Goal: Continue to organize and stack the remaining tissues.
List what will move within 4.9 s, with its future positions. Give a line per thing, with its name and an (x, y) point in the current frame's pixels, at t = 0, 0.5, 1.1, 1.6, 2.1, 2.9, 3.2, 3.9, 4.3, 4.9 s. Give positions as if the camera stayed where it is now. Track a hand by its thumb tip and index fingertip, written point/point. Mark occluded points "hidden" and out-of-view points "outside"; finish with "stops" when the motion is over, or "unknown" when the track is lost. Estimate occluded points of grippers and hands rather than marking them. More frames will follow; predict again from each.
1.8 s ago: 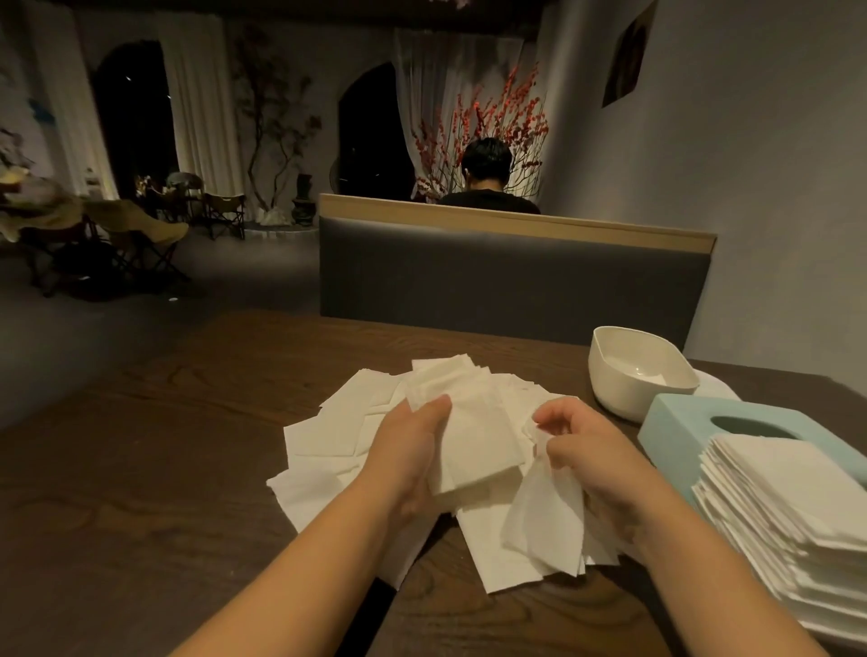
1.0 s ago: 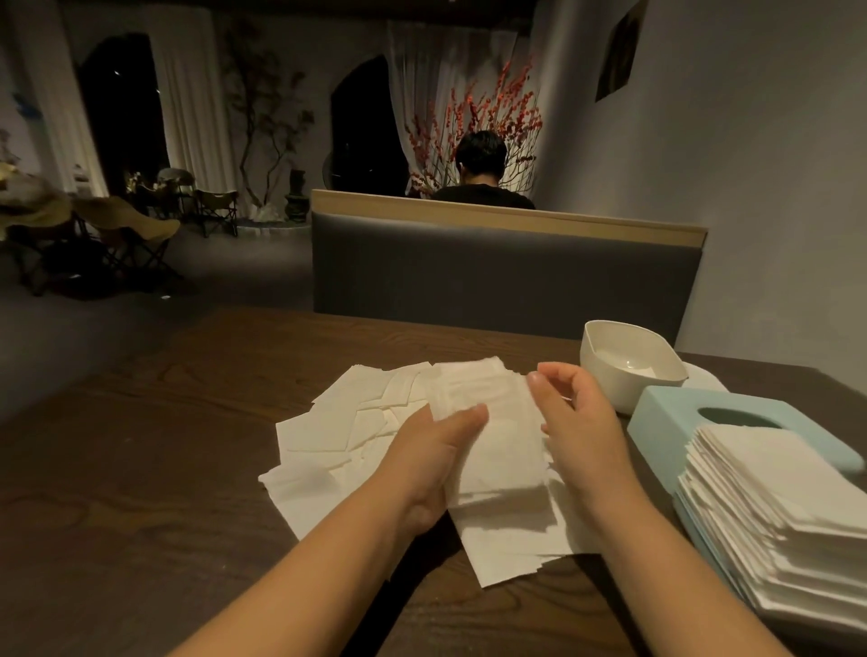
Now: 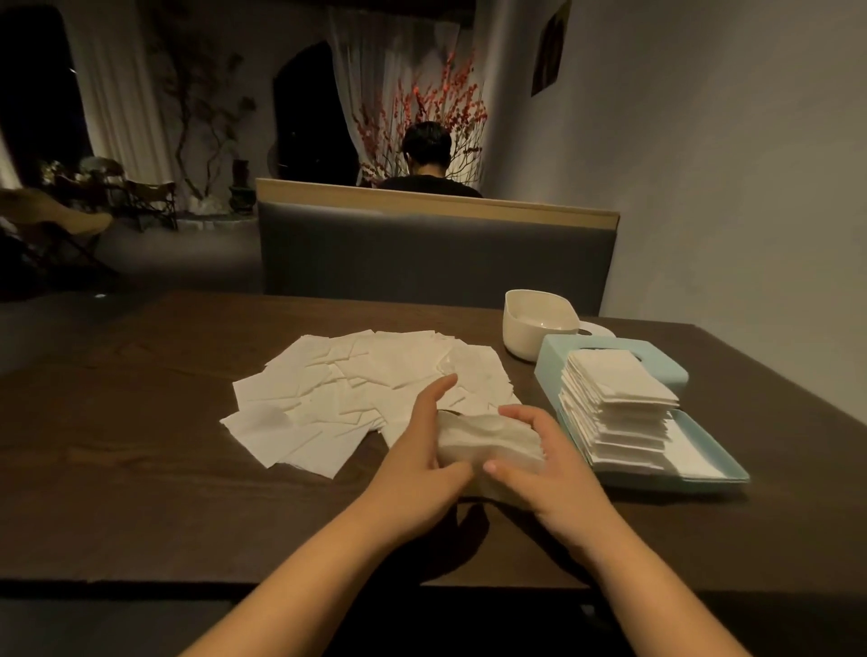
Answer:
small stack of white tissues: (488, 450) (491, 458) (494, 452) (489, 457) (461, 418) (469, 474) (468, 480) (464, 467) (469, 466) (475, 456)
left hand: (478, 459)/(461, 369) (463, 462)/(467, 381) (481, 480)/(475, 379) (467, 464)/(457, 381) (465, 396)/(453, 384) (459, 401)/(495, 422) (459, 391)/(500, 425) (437, 387)/(494, 423) (453, 387)/(482, 411) (497, 395)/(513, 412)
right hand: (482, 462)/(495, 406) (497, 459)/(511, 404) (488, 477)/(495, 406) (504, 461)/(504, 412) (474, 445)/(464, 426) (459, 428)/(457, 399) (462, 425)/(465, 412) (470, 406)/(470, 399) (463, 407)/(463, 400) (482, 390)/(479, 386)

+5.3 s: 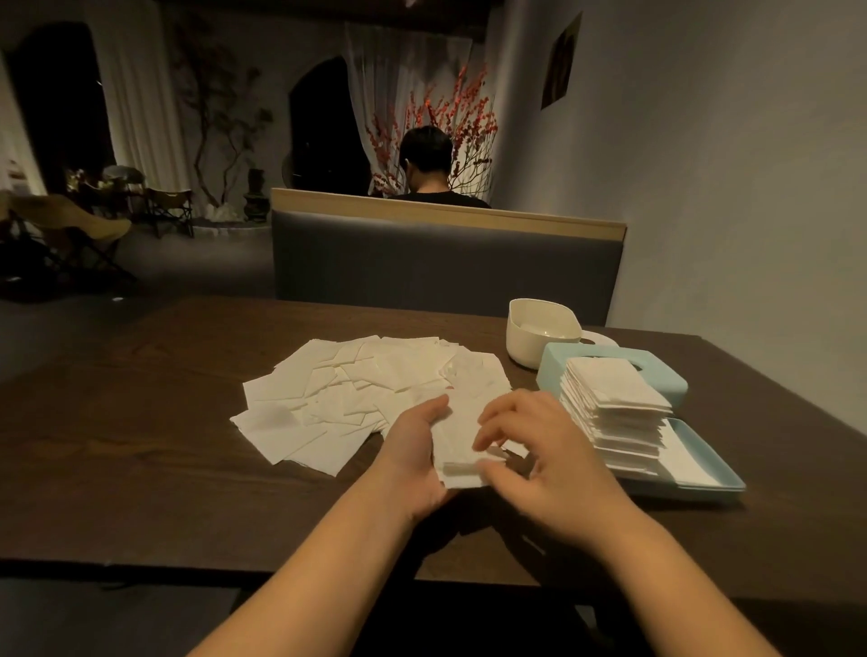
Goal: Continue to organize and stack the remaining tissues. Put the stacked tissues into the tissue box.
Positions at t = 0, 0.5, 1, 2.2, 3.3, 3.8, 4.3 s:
small stack of white tissues: (466, 440) (460, 447) (449, 433) (737, 346) (685, 456) stops
left hand: (463, 399)/(481, 408) (466, 402)/(486, 412) (430, 386)/(458, 389) (606, 287)/(595, 267) (553, 329)/(566, 330) (370, 319)/(381, 323) (329, 332)/(336, 333)
right hand: (475, 460)/(470, 454) (467, 459)/(455, 444) (463, 472)/(451, 451) (753, 309)/(738, 315) (616, 320)/(610, 314) (464, 339)/(458, 335) (418, 389)/(412, 383)

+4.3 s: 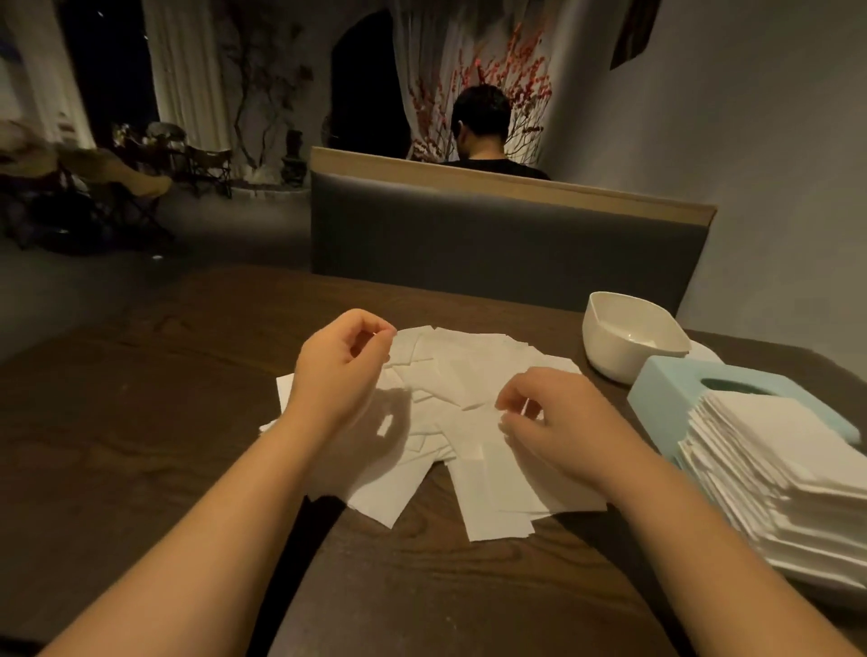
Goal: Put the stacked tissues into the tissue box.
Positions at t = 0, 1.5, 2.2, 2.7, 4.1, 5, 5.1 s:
bunch of white tissues: (522, 427) (554, 384) (527, 458) (530, 477) (537, 477) (521, 456) (516, 446)
left hand: (386, 327)/(395, 330) (420, 342)/(448, 344) (452, 343)/(454, 333) (543, 390)/(551, 370) (540, 382)/(545, 392) (513, 369)/(513, 390) (498, 363)/(503, 389)
right hand: (496, 410)/(487, 400) (565, 354)/(555, 338) (509, 424)/(507, 422) (511, 442)/(535, 457) (544, 367)/(516, 382) (529, 422)/(518, 388) (528, 411)/(525, 379)

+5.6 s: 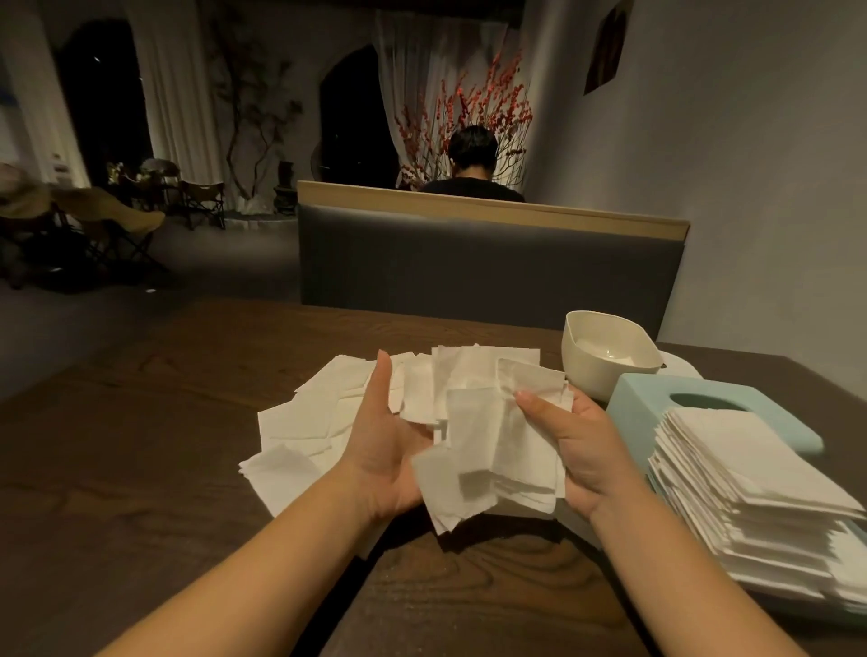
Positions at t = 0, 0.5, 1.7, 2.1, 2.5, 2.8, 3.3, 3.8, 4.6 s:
bunch of white tissues: (490, 436) (476, 439) (469, 426) (476, 464) (460, 495) (449, 489) (466, 476) (451, 461) (457, 456)
left hand: (405, 346)/(473, 376) (462, 427)/(467, 417) (451, 415)/(453, 402) (458, 437)/(469, 437) (471, 430)/(494, 446) (462, 417)/(484, 439) (443, 405)/(470, 431) (434, 394)/(456, 411) (431, 391)/(451, 406)
right hand: (512, 397)/(514, 375) (521, 387)/(521, 378) (542, 386)/(536, 395) (516, 415)/(497, 404) (449, 451)/(445, 405) (444, 495)/(438, 456) (505, 418)/(487, 412) (480, 440)/(471, 430) (495, 436)/(480, 408)

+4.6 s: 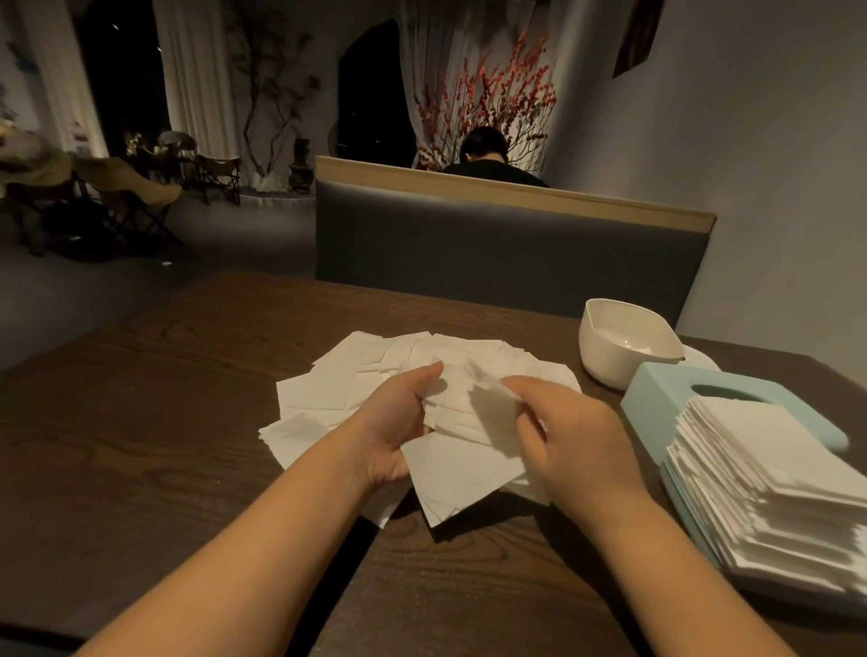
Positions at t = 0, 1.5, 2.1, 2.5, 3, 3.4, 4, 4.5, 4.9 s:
bunch of white tissues: (474, 433) (486, 470) (518, 424) (522, 421) (530, 410) (525, 415) (508, 453) (508, 425) (487, 445)
single white folded tissue: hidden (490, 582) (490, 582) (490, 582) (490, 582) (489, 595) (516, 448) hidden hidden
left hand: (450, 369)/(469, 385) (446, 351)/(468, 422) (413, 356)/(413, 359) (500, 400)/(523, 355) (520, 475)/(499, 481) (509, 532)/(497, 535) (510, 419)/(500, 381) (455, 327)/(506, 371) (471, 355)/(526, 402)
right hand: (514, 416)/(500, 387) (511, 447)/(500, 419) (528, 406)/(533, 382) (572, 369)/(536, 368) (540, 393)/(545, 373) (539, 399)/(544, 378) (520, 390)/(502, 391) (519, 395)/(515, 369) (490, 416)/(495, 364)

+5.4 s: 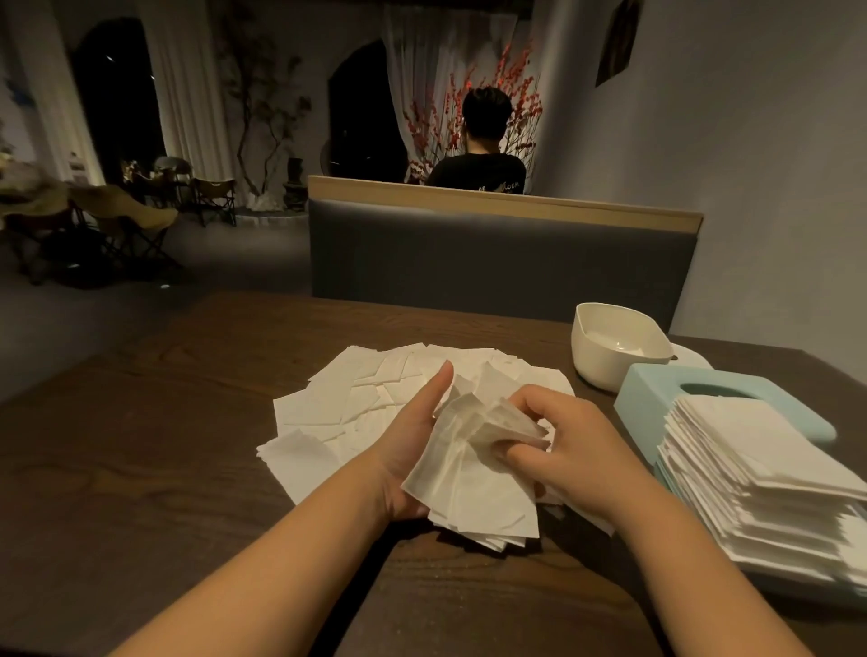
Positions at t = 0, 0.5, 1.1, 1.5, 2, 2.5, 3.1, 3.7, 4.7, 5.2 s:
bunch of white tissues: (477, 461) (480, 454) (485, 438) (488, 435) (494, 444) (488, 447) (482, 438) (482, 438) (532, 462) (540, 510)
left hand: (459, 364)/(517, 420) (474, 396)/(502, 422) (477, 370)/(523, 403) (495, 422)/(506, 416) (506, 448)/(506, 425) (496, 446)/(495, 436) (454, 364)/(494, 404) (486, 417)/(496, 424) (500, 449)/(477, 400) (517, 491)/(508, 408)
right hand: (495, 442)/(497, 432) (502, 427)/(513, 418) (489, 388)/(488, 377) (536, 362)/(528, 372) (523, 376)/(510, 389) (538, 366)/(526, 376) (491, 383)/(497, 393) (577, 340)/(573, 350) (564, 471)/(562, 452) (561, 501)/(573, 447)

